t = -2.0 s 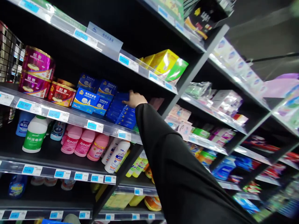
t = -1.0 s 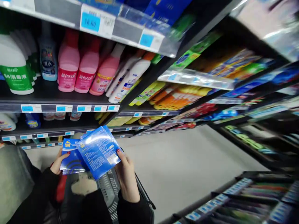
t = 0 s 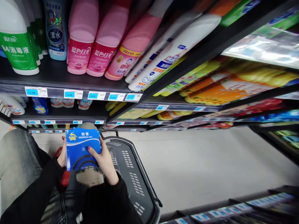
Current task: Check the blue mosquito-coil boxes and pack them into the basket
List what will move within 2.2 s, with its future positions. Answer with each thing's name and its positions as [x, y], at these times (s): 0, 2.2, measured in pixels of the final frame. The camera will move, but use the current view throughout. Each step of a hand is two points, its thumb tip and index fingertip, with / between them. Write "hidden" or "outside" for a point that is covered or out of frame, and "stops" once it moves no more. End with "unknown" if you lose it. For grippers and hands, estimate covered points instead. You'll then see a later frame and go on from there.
right hand: [88, 146]/[97, 136] [103, 148]/[101, 144]

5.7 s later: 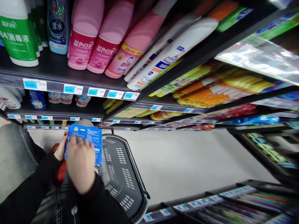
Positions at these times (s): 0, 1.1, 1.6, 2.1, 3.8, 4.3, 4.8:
stack of blue mosquito-coil boxes: [86, 143] [79, 149] [81, 148] [83, 146] [90, 147] [85, 147] [83, 146]
right hand: [71, 143]/[69, 135] [113, 146]/[111, 148] [94, 140]/[97, 132] [92, 136]/[99, 127] [79, 152]/[77, 145] [96, 142]/[98, 134] [102, 140]/[98, 136]

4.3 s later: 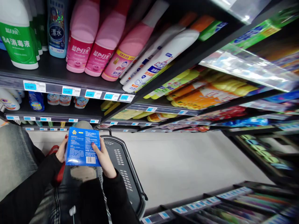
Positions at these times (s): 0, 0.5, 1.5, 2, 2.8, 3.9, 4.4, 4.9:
stack of blue mosquito-coil boxes: [83, 147] [81, 146] [74, 146] [68, 145] [75, 145] stops
left hand: [71, 135]/[79, 137] [72, 137]/[76, 137] [64, 136]/[72, 137] [69, 136]/[77, 138] [64, 136]/[70, 136] [71, 139]/[77, 137] [62, 133]/[79, 136] [67, 136]/[75, 135]

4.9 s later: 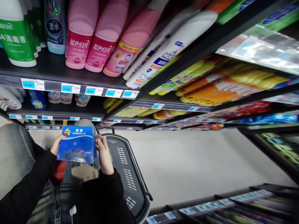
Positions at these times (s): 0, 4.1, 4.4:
stack of blue mosquito-coil boxes: [77, 144] [79, 147] [82, 148]
right hand: [96, 138]/[94, 135] [89, 142]/[93, 138] [94, 143]/[95, 141]

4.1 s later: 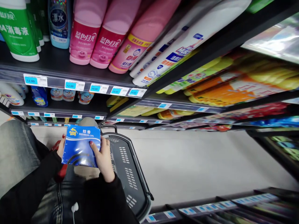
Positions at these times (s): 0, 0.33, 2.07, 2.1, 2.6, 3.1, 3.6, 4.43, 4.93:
stack of blue mosquito-coil boxes: [81, 146] [85, 147] [86, 146] [86, 146] [81, 142] [78, 142] [79, 141] [73, 141] [79, 139]
blue mosquito-coil box: hidden hidden hidden hidden [170, 168] [127, 146] [100, 142] hidden hidden
blue mosquito-coil box: hidden hidden hidden hidden hidden hidden hidden [98, 143] [164, 161]
right hand: [93, 142]/[96, 137] [98, 143]/[98, 140] [97, 147]/[98, 140] [99, 147]/[100, 141] [134, 147]/[135, 147] [134, 144]/[128, 146] [103, 141]/[100, 143] [107, 144]/[108, 142] [130, 148]/[128, 151]

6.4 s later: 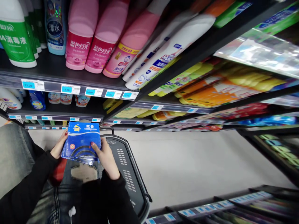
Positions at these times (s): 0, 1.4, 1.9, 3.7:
stack of blue mosquito-coil boxes: [82, 141] [74, 138] [74, 139] [81, 140]
right hand: [91, 141]/[94, 138] [133, 145]/[130, 149] [95, 142]/[91, 144] [86, 140]/[93, 135]

